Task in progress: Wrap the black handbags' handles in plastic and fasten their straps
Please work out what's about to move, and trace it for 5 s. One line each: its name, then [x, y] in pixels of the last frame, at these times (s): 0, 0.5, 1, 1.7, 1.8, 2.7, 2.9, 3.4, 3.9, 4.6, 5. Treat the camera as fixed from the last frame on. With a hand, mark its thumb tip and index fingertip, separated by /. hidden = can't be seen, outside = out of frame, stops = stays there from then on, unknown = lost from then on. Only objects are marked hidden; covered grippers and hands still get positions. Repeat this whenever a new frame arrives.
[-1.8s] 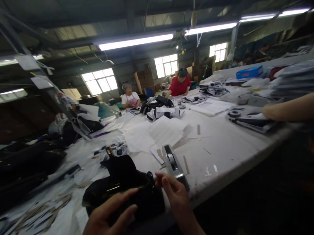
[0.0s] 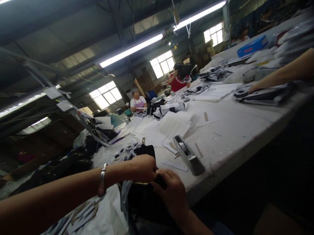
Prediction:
black handbag with gold clasp: [142, 199] [143, 201] [143, 190] [145, 188] [144, 188] [145, 191] [144, 190] [141, 196] [143, 205] [141, 200] [140, 196]
black strap in plastic sleeve: [125, 198] [126, 205] [128, 187] [124, 199] [126, 199] [129, 195] [127, 194] [129, 194] [134, 203] [134, 201] [128, 209]
left hand: [155, 176]/[151, 180] [153, 184]/[149, 190] [154, 171]/[151, 176] [150, 166]/[146, 171] [151, 166]/[148, 171] [155, 169]/[153, 173] [152, 168]/[148, 173] [151, 171]/[148, 177] [153, 173]/[154, 179] [152, 168]/[148, 174] [148, 173]/[145, 176]
right hand: [154, 182]/[155, 176] [155, 182]/[156, 178] [153, 185]/[156, 173] [155, 172]/[151, 163] [155, 172]/[151, 164] [152, 174]/[153, 166] [152, 176]/[152, 166] [150, 179]/[150, 169] [150, 178]/[150, 170] [154, 178]/[153, 170] [151, 182]/[150, 172]

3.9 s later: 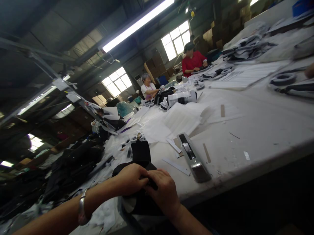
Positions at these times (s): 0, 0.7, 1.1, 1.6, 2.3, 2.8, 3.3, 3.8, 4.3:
black handbag with gold clasp: [142, 196] [140, 194] [134, 197] [132, 201] [136, 201] [131, 201] stops
black strap in plastic sleeve: [123, 211] [122, 209] [118, 213] [117, 218] [120, 225] [118, 232] [117, 233] outside [121, 234]
left hand: [146, 179]/[148, 184] [146, 173]/[142, 179] [142, 177]/[139, 179] [144, 183]/[139, 186] [147, 190]/[151, 180] [148, 197]/[149, 188] [146, 200]/[147, 192] [147, 202]/[148, 194] [147, 204]/[148, 195]
right hand: [143, 184]/[144, 174] [148, 183]/[147, 175] [145, 187]/[144, 176] [144, 189]/[142, 180] [146, 192]/[147, 185] [143, 197]/[146, 195] [144, 198]/[145, 198] [149, 202]/[151, 204] [168, 208]/[173, 212]

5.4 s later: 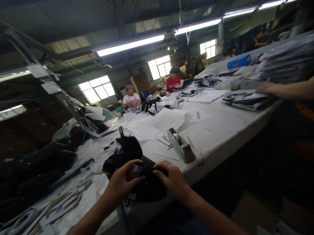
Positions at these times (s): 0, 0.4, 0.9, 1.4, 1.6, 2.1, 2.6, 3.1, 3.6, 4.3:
black handbag with gold clasp: [136, 178] [135, 176] [136, 181] [135, 183] [133, 185] [134, 185] [134, 185] [132, 182] stops
black strap in plastic sleeve: [122, 212] [125, 209] [125, 210] [122, 210] [122, 211] [126, 212] [131, 214] [131, 216] [133, 220] [129, 224]
left hand: [143, 176]/[142, 163] [144, 173]/[144, 170] [145, 169]/[143, 165] [143, 174]/[141, 169] [141, 178]/[141, 170] [142, 177]/[141, 170] [143, 181]/[145, 173] [144, 184]/[144, 174] [146, 185]/[147, 175] [145, 186]/[146, 175]
right hand: [154, 170]/[152, 169] [151, 169]/[151, 170] [150, 172]/[148, 170] [148, 176]/[149, 177] [148, 178]/[149, 179] [148, 178]/[150, 180] [150, 182]/[150, 178] [152, 183]/[152, 180] [153, 185]/[152, 181] [152, 186]/[152, 186]

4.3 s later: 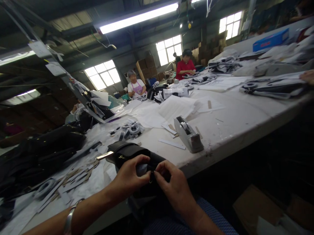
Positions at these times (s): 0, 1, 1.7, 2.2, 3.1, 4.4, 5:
black strap in plastic sleeve: [132, 204] [122, 200] [118, 189] [119, 190] [109, 212] [112, 157] [168, 136]
left hand: [150, 171]/[151, 161] [135, 172]/[140, 171] [138, 147]/[142, 147] [131, 143]/[141, 148] outside/[110, 223] [51, 154]/[73, 154] [108, 150]/[115, 141]
right hand: [157, 172]/[156, 173] [159, 167]/[158, 163] [161, 161]/[155, 145] [142, 150]/[135, 143] [124, 194]/[128, 186] [90, 155]/[114, 150] [133, 162]/[135, 166]

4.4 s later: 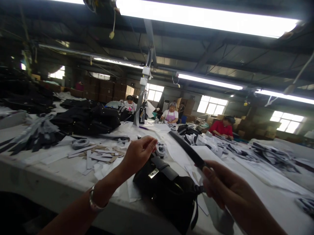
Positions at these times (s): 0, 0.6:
black strap in plastic sleeve: [209, 180] [228, 192]
left hand: [157, 143]/[158, 150] [161, 159]/[166, 156]
right hand: [202, 169]/[197, 172] [179, 187]/[177, 191]

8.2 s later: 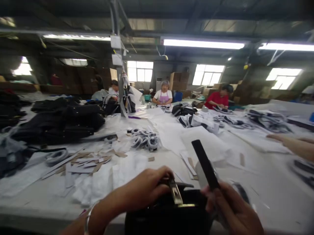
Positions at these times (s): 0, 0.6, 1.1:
black strap in plastic sleeve: [216, 189] [238, 188] [239, 189]
left hand: [167, 186]/[175, 180] [143, 157]/[143, 155] [160, 215]/[161, 203]
right hand: [214, 191]/[205, 192] [171, 184]/[166, 186] [176, 173]/[171, 175]

